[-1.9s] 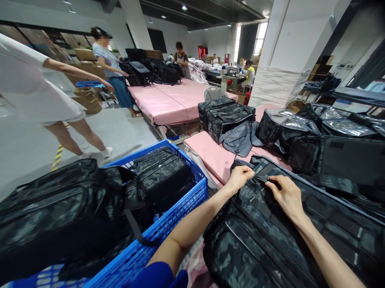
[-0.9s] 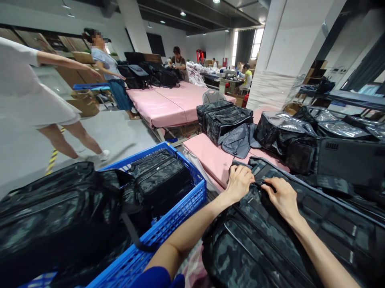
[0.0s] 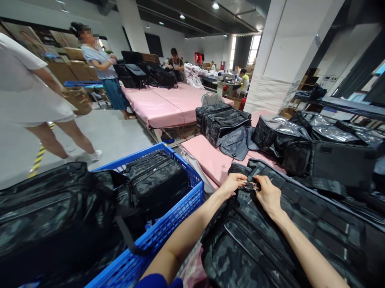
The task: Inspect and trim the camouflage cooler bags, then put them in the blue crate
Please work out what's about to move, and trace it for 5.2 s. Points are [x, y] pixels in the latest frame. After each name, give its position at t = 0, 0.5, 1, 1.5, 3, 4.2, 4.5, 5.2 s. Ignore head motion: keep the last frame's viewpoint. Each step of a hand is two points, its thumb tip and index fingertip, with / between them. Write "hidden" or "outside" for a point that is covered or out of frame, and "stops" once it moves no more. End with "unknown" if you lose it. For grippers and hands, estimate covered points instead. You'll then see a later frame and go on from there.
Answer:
camouflage cooler bag: [280, 235] [281, 237] [285, 241] [281, 237] [268, 219] [297, 183] [281, 185] [277, 183]
small thread snips: [254, 186] [287, 184] [293, 185] [288, 189] hidden outside [353, 270] [320, 225]
left hand: [247, 183]/[248, 182] [249, 184]/[248, 182] [273, 186]/[272, 187] [254, 188]/[257, 188] [238, 167]/[240, 168] [243, 146]/[250, 144] [248, 157]/[259, 152] [320, 165]/[314, 165]
right hand: [256, 184]/[253, 179] [272, 179]/[272, 181] [278, 184]/[276, 185] [275, 183]/[275, 189] [255, 161]/[256, 161] [372, 266]/[368, 274] [335, 256]/[323, 256] [307, 215]/[301, 215]

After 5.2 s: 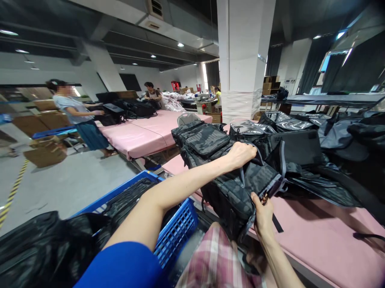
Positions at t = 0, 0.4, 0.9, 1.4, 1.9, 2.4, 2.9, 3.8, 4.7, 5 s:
camouflage cooler bag: [227, 174] [227, 175] [228, 180] [227, 181] [228, 181] [225, 178] [223, 178] [224, 176] [226, 177] [224, 196]
small thread snips: [265, 198] [270, 208] [287, 190] [266, 173] [267, 174] [279, 178] [297, 179] [297, 198] [282, 209] [261, 188]
left hand: [250, 151]/[250, 152] [256, 159]/[258, 157] [260, 165]/[258, 162] [259, 165]/[259, 163] [260, 161]/[261, 158] [246, 192]/[247, 190] [247, 195]/[249, 190] [283, 187]/[281, 185] [260, 173]/[261, 177] [229, 156]/[229, 151]
right hand: [252, 193]/[254, 196] [256, 200]/[257, 201] [277, 187]/[288, 178] [270, 173]/[273, 173] [270, 172]/[271, 173] [282, 180]/[283, 177] [289, 179]/[291, 178] [283, 194]/[283, 194] [266, 205]/[271, 212] [263, 251]/[267, 260]

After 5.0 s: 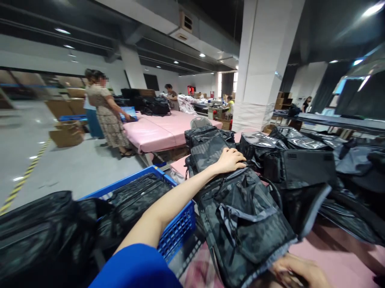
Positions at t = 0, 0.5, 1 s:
small thread snips: [276, 203] [252, 174] [261, 175]
left hand: [244, 165]/[244, 160] [243, 168]/[243, 164] [252, 180]/[250, 179]
right hand: [281, 269]/[282, 281] [246, 175]/[249, 174] [253, 175]/[254, 180]

